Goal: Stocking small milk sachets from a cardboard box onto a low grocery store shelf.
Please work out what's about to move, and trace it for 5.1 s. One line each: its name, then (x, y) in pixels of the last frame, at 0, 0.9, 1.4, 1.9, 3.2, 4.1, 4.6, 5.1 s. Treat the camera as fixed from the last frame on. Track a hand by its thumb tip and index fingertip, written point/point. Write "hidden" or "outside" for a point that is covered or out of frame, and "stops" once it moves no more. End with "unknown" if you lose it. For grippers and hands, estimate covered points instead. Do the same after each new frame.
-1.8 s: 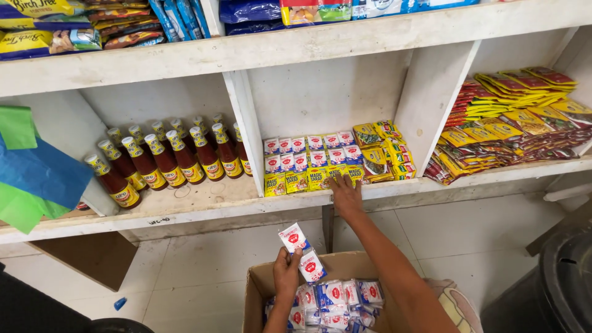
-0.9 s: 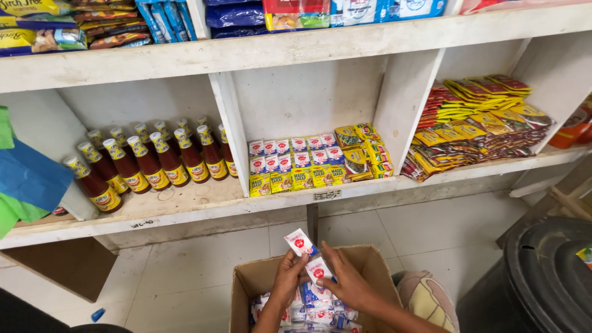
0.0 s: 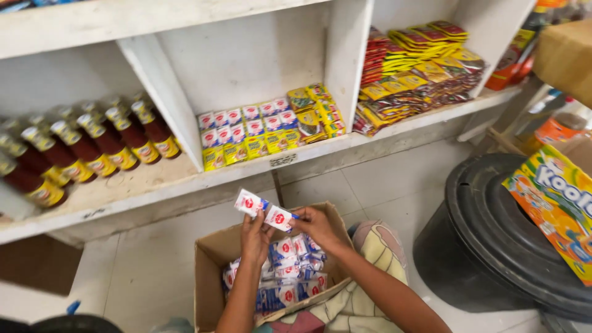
white and blue sachet pair with red logo: (265, 210) (291, 230) (296, 228) (286, 221) (277, 185) (275, 121) (285, 115) (285, 115)
left hand: (260, 212)/(259, 205) (286, 227)/(289, 225) (289, 230)/(293, 226) (275, 223)/(279, 221) (269, 185)/(271, 185) (258, 115)/(251, 109) unknown
right hand: (291, 223)/(291, 218) (293, 219)/(292, 218) (295, 213)/(294, 213) (292, 223)/(291, 222) (281, 192)/(277, 171) (289, 134)/(289, 120) (288, 136)/(281, 126) (287, 148)/(285, 132)

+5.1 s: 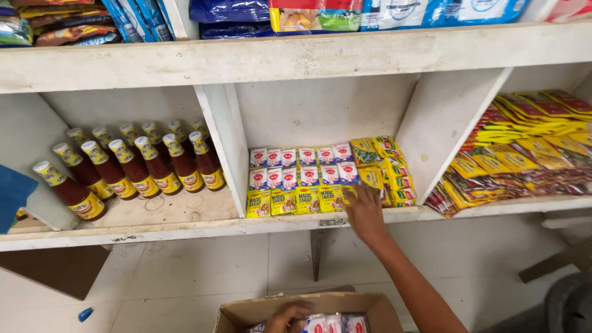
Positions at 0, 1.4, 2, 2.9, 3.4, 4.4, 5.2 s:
white and blue sachet pair with red logo: hidden hidden hidden (314, 304) (292, 314) (263, 298) (304, 306)
left hand: (303, 324)/(308, 316) (255, 316)/(267, 306) outside/(266, 328) (305, 303)/(297, 286) (294, 319)/(286, 323) (257, 302)/(255, 297) (297, 303)/(294, 298)
right hand: (344, 207)/(345, 189) (341, 320)/(338, 312) (337, 297)/(335, 293) (317, 310)/(312, 302) (337, 299)/(335, 294) (326, 308)/(328, 304) (326, 298)/(325, 293)

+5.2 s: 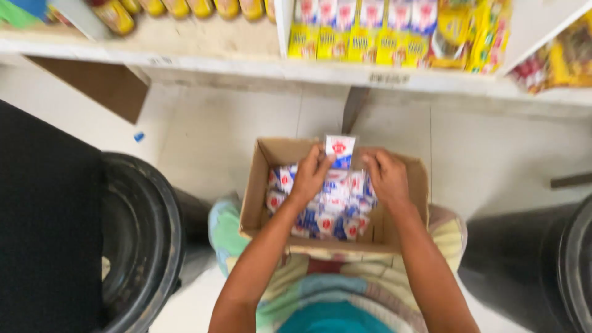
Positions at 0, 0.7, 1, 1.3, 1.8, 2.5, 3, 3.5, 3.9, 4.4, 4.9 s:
white and blue sachet pair with red logo: (339, 162) (342, 166) (340, 163) (334, 156) (328, 149) (331, 150) (333, 149) (333, 149) (332, 148) (335, 152) (337, 159)
left hand: (333, 158)/(330, 154) (344, 171)/(345, 160) (336, 163)/(339, 155) (332, 159)/(334, 148) (319, 154)/(321, 141) (324, 158)/(320, 143) (325, 158)/(320, 147) (323, 158)/(317, 144) (322, 156)/(316, 142) (326, 158)/(323, 145) (325, 160)/(321, 144)
right hand: (366, 157)/(365, 152) (355, 163)/(353, 157) (347, 180)/(347, 167) (346, 182)/(347, 168) (347, 168)/(349, 166) (358, 166)/(360, 152) (364, 162)/(361, 154) (359, 173)/(362, 171) (364, 172)/(367, 167) (355, 177)/(357, 173) (358, 175)/(359, 176)

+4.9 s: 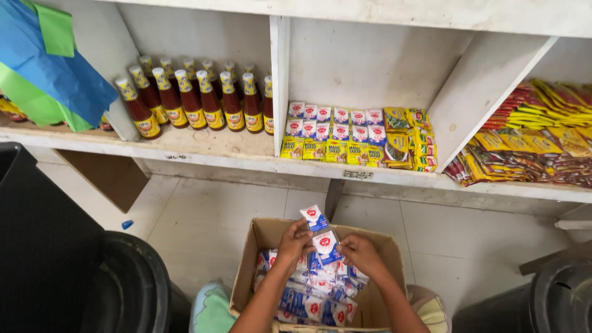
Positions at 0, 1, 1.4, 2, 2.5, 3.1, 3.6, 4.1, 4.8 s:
white and blue sachet pair with red logo: (320, 232) (332, 230) (358, 154) (357, 129) (373, 125) stops
left hand: (310, 233)/(306, 220) (312, 226)/(316, 220) (322, 239)/(326, 233) (345, 244)/(346, 238) (334, 243)/(333, 237) (285, 245)/(285, 246) (294, 243)/(290, 245) (317, 234)/(310, 235) (325, 244)/(318, 229)
right hand: (338, 247)/(340, 249) (349, 233)/(344, 230) (376, 147)/(372, 149) (355, 152)/(360, 143) (346, 205)/(346, 191) (340, 247)/(339, 245) (346, 242)/(346, 240) (335, 247)/(330, 248) (338, 244)/(332, 247)

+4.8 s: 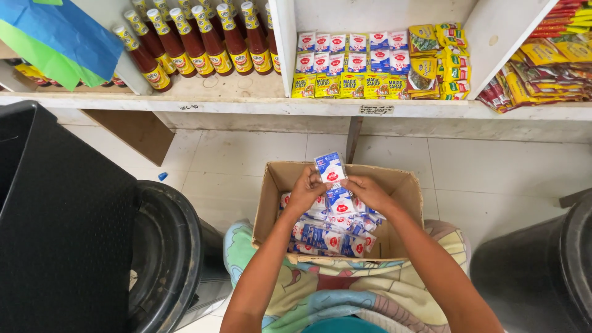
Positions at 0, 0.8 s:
left hand: (329, 184)/(323, 171) (326, 177)/(333, 181)
right hand: (342, 183)/(337, 187) (356, 195)/(345, 186)

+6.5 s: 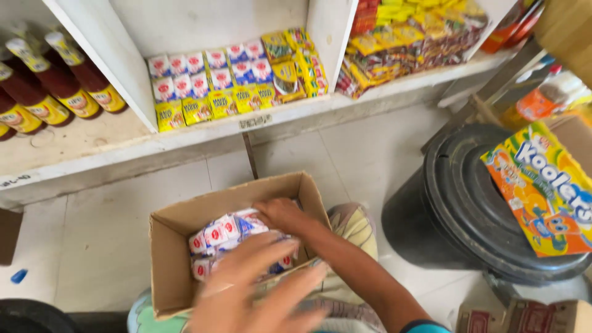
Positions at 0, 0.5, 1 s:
white and blue sachet pair with red logo: hidden (252, 216) (260, 200)
left hand: (337, 294)/(335, 261) (476, 298)/(477, 274) (310, 256)/(313, 218)
right hand: (252, 217)/(256, 211) (256, 212)/(261, 208) (266, 201)/(269, 197)

